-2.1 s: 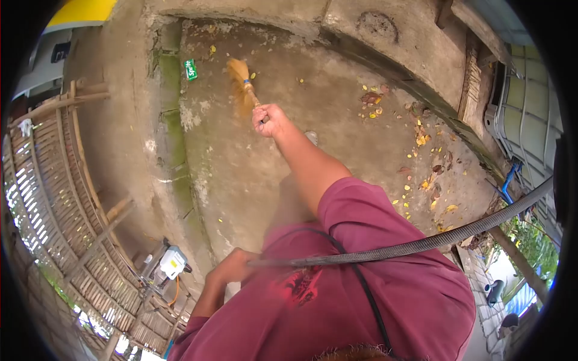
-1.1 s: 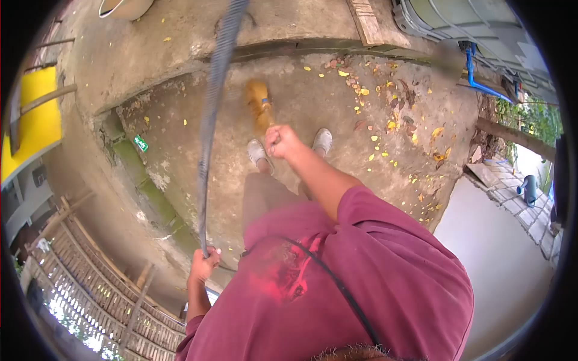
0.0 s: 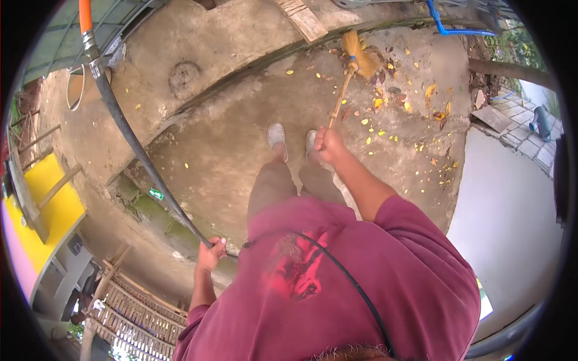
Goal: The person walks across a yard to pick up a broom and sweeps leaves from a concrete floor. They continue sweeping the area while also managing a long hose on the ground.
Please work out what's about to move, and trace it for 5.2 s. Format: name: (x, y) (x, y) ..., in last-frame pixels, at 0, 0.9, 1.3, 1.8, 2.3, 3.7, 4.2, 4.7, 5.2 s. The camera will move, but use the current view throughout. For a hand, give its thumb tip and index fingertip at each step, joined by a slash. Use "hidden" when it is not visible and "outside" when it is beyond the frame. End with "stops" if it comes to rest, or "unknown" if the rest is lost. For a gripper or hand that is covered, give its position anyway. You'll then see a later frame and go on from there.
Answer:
straw broom with wooden handle: (350, 72) (334, 112) (378, 133) (403, 194) (411, 161) (402, 163) (417, 102) (419, 61) (377, 53)
long black and orange hose: (129, 135) (127, 118) (284, 179) (426, 200) (437, 199) (430, 161) (423, 34) outside outside
left hand: (225, 240)/(222, 250) (216, 213)/(213, 222) (229, 220)/(229, 232) (290, 202)/(287, 210) (312, 216)/(307, 226) (290, 182)/(291, 193) (288, 132)/(286, 141) (285, 118)/(285, 133) (295, 122)/(292, 135)
right hand: (318, 131)/(320, 130) (326, 186)/(329, 184) (363, 162)/(365, 163) (385, 252)/(384, 253) (389, 202)/(389, 203) (388, 200)/(390, 203) (403, 161)/(406, 161) (397, 90)/(400, 89) (381, 69)/(387, 71)

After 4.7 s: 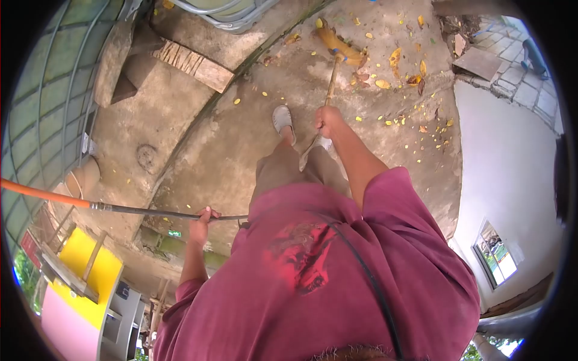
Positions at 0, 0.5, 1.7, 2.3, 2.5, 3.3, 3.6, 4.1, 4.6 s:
straw broom with wooden handle: (337, 63) (276, 89) (355, 30) (358, 23) (411, 24) (432, 66) (405, 116) (448, 38) (416, 11)
long black and orange hose: (140, 211) (136, 184) (187, 169) (244, 84) (280, 59) stops
left hand: (208, 207)/(214, 215) (218, 204)/(221, 212) (237, 202)/(243, 210) (242, 157)/(241, 168) (278, 170)/(273, 181) (309, 101)/(293, 102) (322, 38)/(309, 38) (317, 1)/(305, 1) (346, 5)/(335, 6)
right hand: (318, 113)/(320, 113) (286, 105)/(292, 105) (323, 77)/(327, 74) (353, 32)/(358, 32) (387, 52)/(391, 54) (404, 124)/(406, 128) (395, 187)/(394, 185) (426, 64)/(427, 66) (424, 46)/(426, 48)

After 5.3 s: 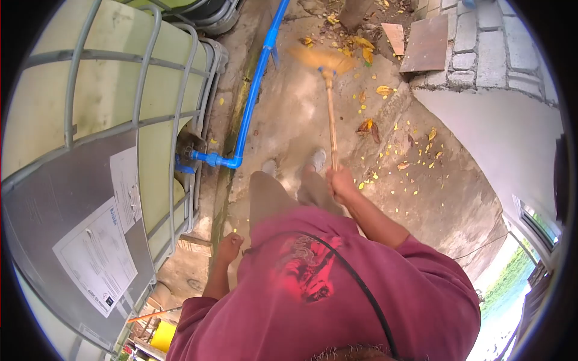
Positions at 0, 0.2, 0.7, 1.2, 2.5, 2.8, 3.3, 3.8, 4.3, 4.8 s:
straw broom with wooden handle: (329, 83) (328, 125) (307, 45) (312, 26) (317, 251) (362, 202) (368, 203) (396, 107) (392, 119) (334, 213)
left hand: (242, 238)/(238, 239) (237, 217)/(234, 218) (229, 133)/(227, 137) (234, 131)/(230, 136) (304, 120)/(296, 116) (305, 118)/(298, 112) (332, 70)/(324, 66) (273, 42)/(264, 41) (311, 52)/(302, 50) (337, 67)/(330, 61)
right hand: (327, 168)/(329, 170) (330, 187)/(332, 190) (316, 75)/(316, 73) (306, 101)/(308, 101) (300, 269)/(297, 270) (338, 224)/(334, 225) (330, 261)/(328, 257) (376, 128)/(373, 130) (344, 201)/(347, 197) (302, 226)/(298, 226)

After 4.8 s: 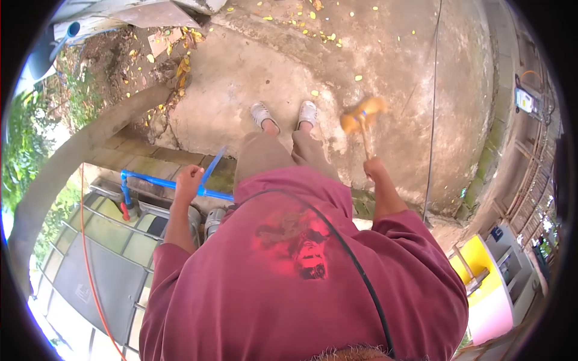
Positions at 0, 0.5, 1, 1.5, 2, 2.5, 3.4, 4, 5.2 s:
straw broom with wooden handle: (362, 124) (344, 81) (419, 113) (283, 0) (445, 53) (423, 16) outside outside hidden
left hand: (203, 171)/(200, 173) (253, 166)/(247, 165) (232, 196)/(227, 199) (235, 114)/(231, 119) (245, 69)/(242, 77) (395, 64)/(386, 67) (392, 77)/(386, 82) (358, 76)/(355, 84) outside
right hand: (368, 165)/(367, 168) (390, 173)/(390, 160) (426, 134)/(424, 137) (374, 43)/(368, 41) (477, 97)/(477, 99) (461, 49)/(461, 53) (429, 14)/(431, 15) outside unknown

